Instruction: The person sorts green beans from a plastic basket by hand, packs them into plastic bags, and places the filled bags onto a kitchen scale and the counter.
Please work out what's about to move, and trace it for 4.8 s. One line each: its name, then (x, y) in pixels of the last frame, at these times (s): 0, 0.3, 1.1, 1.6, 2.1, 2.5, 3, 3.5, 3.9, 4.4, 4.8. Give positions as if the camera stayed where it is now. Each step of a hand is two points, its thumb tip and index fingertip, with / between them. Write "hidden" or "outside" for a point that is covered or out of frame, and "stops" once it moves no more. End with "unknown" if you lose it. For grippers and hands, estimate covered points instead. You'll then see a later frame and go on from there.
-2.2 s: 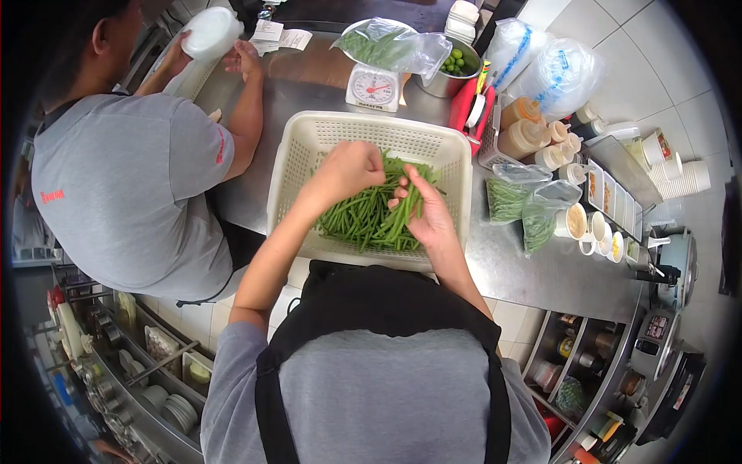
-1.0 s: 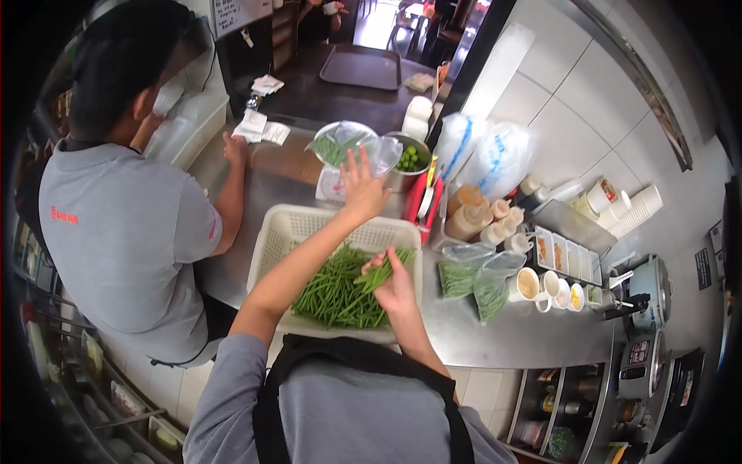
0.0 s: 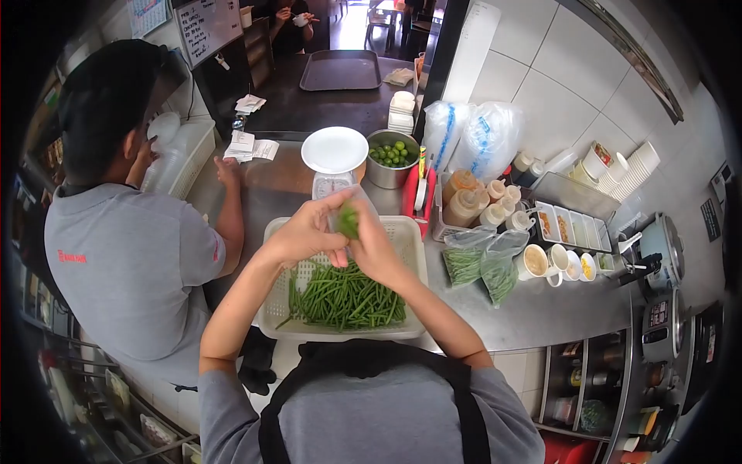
clear plastic bag of green beans: (344, 226) (360, 239) (326, 133) (335, 151) stops
left hand: (344, 245)/(357, 195) (351, 265)/(368, 212) (322, 104)/(324, 66) (342, 175)/(346, 136) (340, 272)/(335, 255) (349, 311)/(333, 275) (326, 282)/(331, 259) (334, 283)/(338, 269) (342, 300)/(340, 292) (364, 311)/(371, 301) (326, 297)/(329, 285)
right hand: (342, 225)/(346, 207) (347, 256)/(348, 251) (424, 203)/(416, 197) (427, 240)/(420, 237) (411, 253)/(411, 250) (366, 293)/(383, 266) (337, 270)/(344, 246) (385, 299)/(386, 295) (385, 288)/(384, 286) (363, 264)/(361, 261) (388, 296)/(386, 285)

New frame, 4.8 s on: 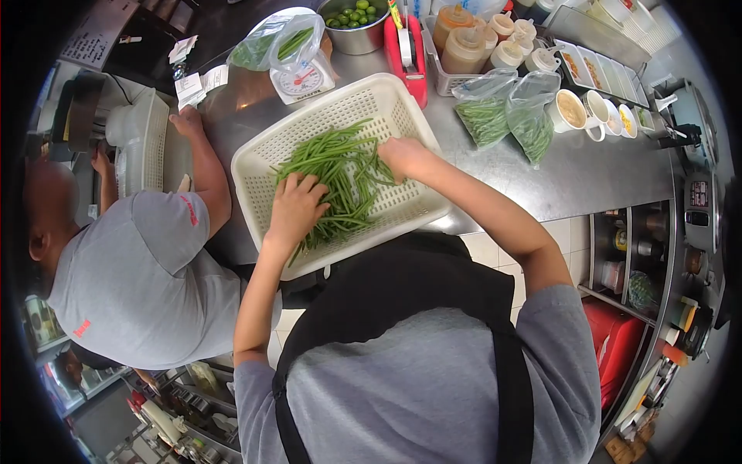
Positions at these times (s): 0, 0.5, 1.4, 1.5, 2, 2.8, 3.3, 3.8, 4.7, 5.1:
bunch of green beans: hidden hidden (376, 162) (390, 165) (378, 169) (389, 148) (411, 129) (417, 137) stops
left hand: (325, 205)/(324, 190) (341, 183)/(342, 175) (322, 191)/(322, 172) (312, 190)/(316, 167) (321, 166)/(328, 156) (356, 148)/(353, 148) (371, 143)/(374, 135) (387, 191)/(388, 184) (377, 194)/(373, 186) (387, 193)/(380, 188)
right hand: (401, 178)/(395, 166) (360, 190)/(374, 163) (389, 176)/(379, 162) (388, 179)/(375, 171) (366, 178)/(351, 172) (379, 121)/(369, 133) (413, 94)/(395, 107) (418, 108)/(402, 115) stops

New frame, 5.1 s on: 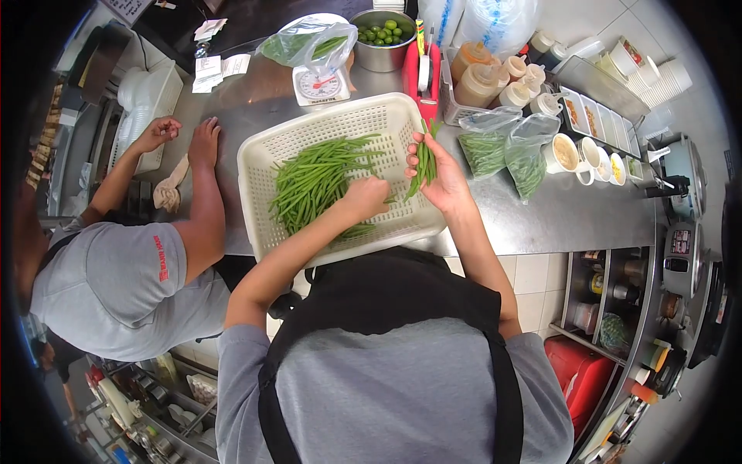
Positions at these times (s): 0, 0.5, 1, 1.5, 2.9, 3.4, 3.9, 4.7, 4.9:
clear plastic bag of green beans: (305, 46) (305, 46) (305, 46) (305, 46) (354, 147) (289, 30) (327, 16) (316, 32) (306, 3)
bunch of green beans: (424, 162) (394, 162) (373, 115) (411, 140) hidden hidden hidden hidden hidden
left hand: (383, 206)/(377, 201) (395, 149)/(391, 147) (312, 124)/(352, 104) (356, 87)/(340, 62) (350, 164)/(368, 102) outside (323, 17)/outside (348, 43)/(341, 16) (312, 4)/outside
right hand: (429, 136)/(415, 138) (405, 125)/(387, 134) (376, 90)/(371, 79) (417, 109)/(412, 109) (362, 159)/(365, 159) (393, 189)/(394, 188) (392, 203)/(393, 203) (374, 207)/(373, 203) (402, 167)/(402, 156)

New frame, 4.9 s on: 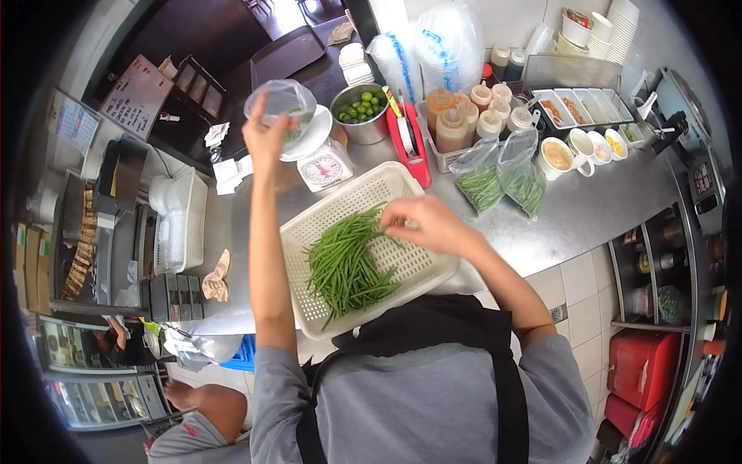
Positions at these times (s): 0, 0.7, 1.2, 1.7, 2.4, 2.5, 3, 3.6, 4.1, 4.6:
clear plastic bag of green beans: (282, 113) (295, 144) (303, 114) (321, 140) (267, 142) (263, 163) (265, 256) (272, 253) (279, 254) (286, 256)
left hand: (286, 114)/(269, 94) (265, 131)/(262, 95) (300, 117)/(290, 88) (339, 171)/(343, 140) (222, 121)/(221, 109) (208, 138)/(211, 122) (225, 260)/(218, 234) (238, 261)/(230, 235) (254, 260)/(244, 234) (268, 258)/(257, 230)
right hand: (392, 231)/(389, 223) (363, 85)/(367, 69) (471, 117)/(477, 103) (519, 138)/(519, 122) (386, 221)/(374, 210) (372, 262)/(343, 248) (364, 273)/(329, 267) (357, 226)/(346, 222) (368, 244)/(365, 240) (384, 239)/(382, 240)

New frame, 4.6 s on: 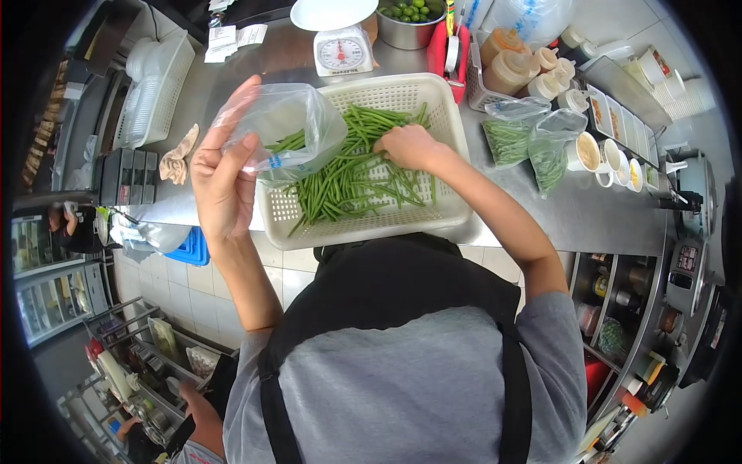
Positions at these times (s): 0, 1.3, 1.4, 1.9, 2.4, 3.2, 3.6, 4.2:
clear plastic bag of green beans: (288, 135) (309, 150) (310, 151) (314, 149) (337, 101) (329, 9) (322, 15) (322, 2)
left hand: (257, 132)/(252, 90) (290, 167)/(277, 116) (293, 170)/(281, 117) (294, 174)/(283, 119) (260, 116)/(303, 54) (295, 5)/outside (280, 39)/(287, 26) outside
right hand: (392, 153)/(387, 153) (404, 143)/(399, 143) (395, 127)/(394, 124) (324, 118)/(320, 103) (376, 92)/(334, 125) outside outside (353, 28)/outside

